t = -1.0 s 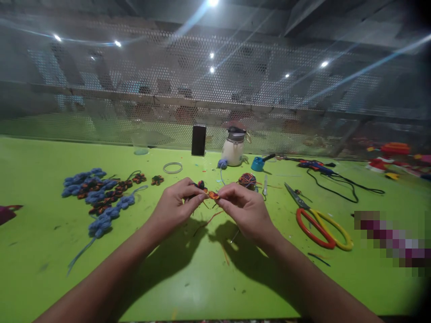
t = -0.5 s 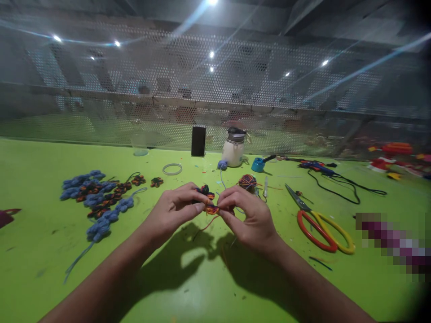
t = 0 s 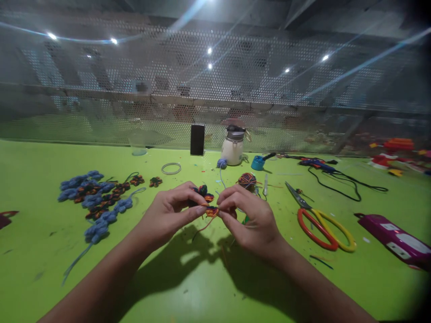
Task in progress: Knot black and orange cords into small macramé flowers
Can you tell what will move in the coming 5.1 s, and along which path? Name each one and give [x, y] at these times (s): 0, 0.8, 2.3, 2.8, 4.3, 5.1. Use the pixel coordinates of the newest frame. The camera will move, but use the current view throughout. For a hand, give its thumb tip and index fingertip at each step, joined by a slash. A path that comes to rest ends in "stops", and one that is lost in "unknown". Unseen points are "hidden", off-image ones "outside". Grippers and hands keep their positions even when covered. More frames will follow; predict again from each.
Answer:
small orange and black cord knot: [211, 212] [211, 207] [211, 209] [214, 206] [204, 219] [210, 212]
black and orange macramé flower: [203, 194] [203, 194] [194, 211] [197, 209] [192, 233] [192, 233]
left hand: [206, 208]/[208, 210] [208, 205]/[205, 210] [204, 202]/[202, 212] [206, 218]/[210, 218] [197, 198]/[203, 201] [209, 212]/[221, 203]
right hand: [222, 212]/[222, 216] [217, 203]/[214, 212] [218, 206]/[216, 213] [219, 203]/[218, 211] [208, 216]/[209, 222] [212, 205]/[215, 214]

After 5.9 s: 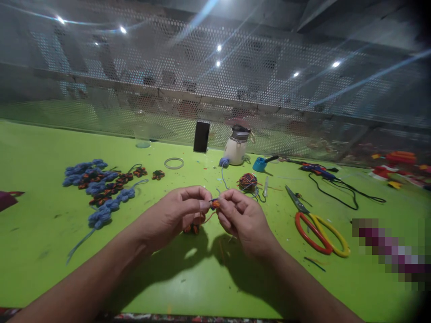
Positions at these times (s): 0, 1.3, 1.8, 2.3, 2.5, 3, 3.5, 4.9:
small orange and black cord knot: [215, 205] [209, 201] [209, 207] [209, 209] [207, 203] [209, 196] [213, 198] [212, 224]
left hand: [214, 206]/[210, 206] [209, 202]/[210, 191] [212, 206]/[212, 190] [209, 208]/[211, 198] [206, 204]/[207, 196] [207, 201]/[205, 190] [203, 195]/[208, 194] [205, 213]/[203, 215]
right hand: [217, 200]/[220, 207] [216, 197]/[215, 207] [214, 208]/[214, 210] [213, 209]/[215, 210] [213, 205]/[211, 209] [217, 200]/[214, 190] [212, 204]/[211, 200] [203, 220]/[206, 220]

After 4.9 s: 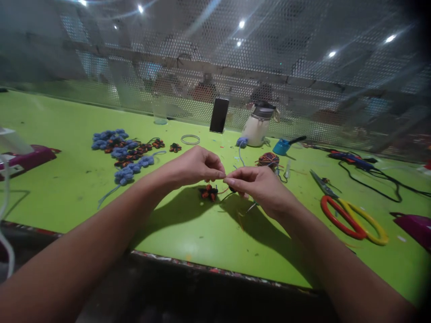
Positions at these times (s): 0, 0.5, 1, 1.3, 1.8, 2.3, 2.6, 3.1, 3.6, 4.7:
small orange and black cord knot: [232, 188] [244, 177] [236, 189] [235, 188] hidden hidden hidden hidden hidden hidden
black and orange macramé flower: [208, 193] [210, 193] [215, 183] [221, 180] [225, 177] [220, 171] [213, 156] [216, 171] [216, 174] [225, 181]
green-handled crochet hook: [255, 205] [255, 205] [255, 205] [255, 205] [255, 205] [255, 205] [255, 205] [278, 189] [308, 168] [257, 182]
left hand: [225, 177]/[223, 180] [208, 190]/[204, 189] [215, 184]/[214, 181] [225, 179]/[227, 180] [228, 178]/[232, 171] [225, 168]/[222, 167] [214, 152]/[215, 148] [219, 166]/[222, 163] [219, 168]/[226, 165] [230, 172]/[237, 171]
right hand: [224, 182]/[226, 185] [238, 170]/[240, 174] [231, 184]/[233, 186] [229, 181]/[229, 185] [228, 177]/[227, 184] [235, 168]/[233, 169] [257, 176]/[256, 179] [263, 202]/[257, 205] [308, 150]/[302, 149] [243, 182]/[235, 180]

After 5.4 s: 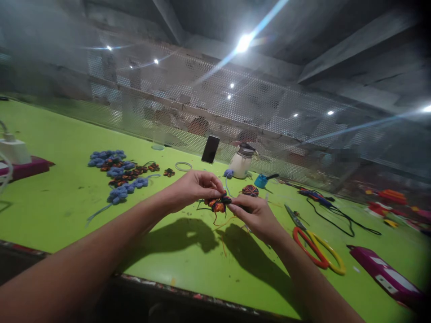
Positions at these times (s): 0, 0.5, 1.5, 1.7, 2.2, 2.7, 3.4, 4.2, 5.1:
black and orange macramé flower: [218, 203] [224, 205] [226, 207] [226, 207] [227, 209] [227, 207] [220, 205] [226, 199] [220, 203]
left hand: [225, 196]/[224, 194] [227, 203]/[229, 198] [227, 205]/[234, 196] [228, 206]/[235, 198] [230, 209]/[239, 201] [228, 206]/[235, 195] [226, 196]/[228, 198] [227, 194]/[231, 191] [224, 194]/[226, 193]
right hand: [230, 207]/[226, 209] [232, 206]/[225, 206] [236, 207]/[230, 206] [235, 208]/[230, 207] [239, 207]/[228, 207] [234, 207]/[227, 204] [230, 213]/[222, 215] [233, 205]/[225, 205] [237, 211]/[233, 203]

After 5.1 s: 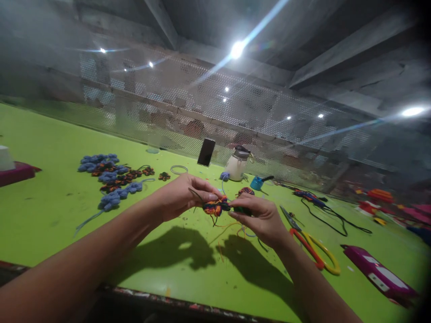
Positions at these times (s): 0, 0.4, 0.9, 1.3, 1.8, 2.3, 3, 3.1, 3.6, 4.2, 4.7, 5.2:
black and orange macramé flower: [216, 207] [217, 208] [219, 203] [225, 201] [215, 209] [214, 212] [213, 207] [213, 208] [214, 204] [217, 211] [223, 215] [220, 214]
green-handled crochet hook: [240, 210] [239, 212] [237, 211] [238, 212] [239, 213] [238, 214] [232, 203] [233, 204] [238, 213] [234, 207] [247, 202] [243, 200]
left hand: [220, 198]/[221, 197] [223, 201]/[223, 198] [225, 195]/[226, 194] [224, 196]/[225, 195] [225, 200]/[222, 199] [225, 200]/[222, 201] [223, 199]/[222, 199] [223, 199]/[222, 199] [215, 208]/[223, 200] [221, 213]/[221, 206] [222, 218]/[222, 210] [221, 217]/[228, 214]
right hand: [233, 215]/[229, 206] [229, 218]/[226, 209] [228, 216]/[223, 209] [232, 213]/[227, 209] [229, 217]/[225, 210] [233, 214]/[225, 209] [236, 210]/[227, 208] [237, 210]/[227, 208] [230, 214]/[223, 208] [227, 211]/[223, 212] [233, 202]/[237, 209] [231, 199]/[236, 207]

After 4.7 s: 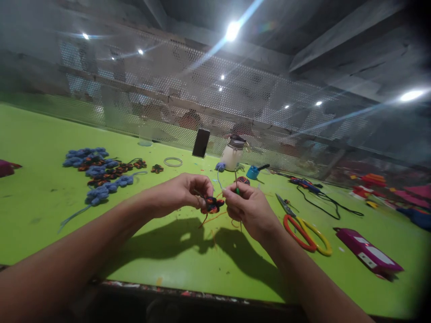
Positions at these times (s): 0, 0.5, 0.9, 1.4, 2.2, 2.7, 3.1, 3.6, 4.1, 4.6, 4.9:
black and orange macramé flower: [213, 205] [210, 203] [216, 206] [208, 194] [211, 195] [209, 194] [213, 199] [212, 203] [214, 202] [213, 192] [215, 194]
green-handled crochet hook: [238, 190] [235, 189] [225, 191] [234, 187] [235, 187] [228, 197] [234, 190] stops
left hand: [212, 207]/[212, 199] [212, 206]/[219, 203] [216, 204]/[218, 206] [215, 187]/[212, 195] [213, 193]/[214, 196] [214, 187]/[213, 195] [219, 196]/[214, 206] [214, 195]/[215, 204] [216, 204]/[218, 204] [215, 197]/[215, 194] [213, 199]/[219, 196]
right hand: [223, 191]/[228, 197] [222, 188]/[228, 196] [214, 193]/[219, 199] [222, 189]/[224, 192] [225, 191]/[225, 194] [216, 200]/[218, 202] [221, 191]/[224, 199] [220, 196]/[218, 196] [224, 199]/[220, 193] [221, 196]/[221, 195] [225, 195]/[220, 193]

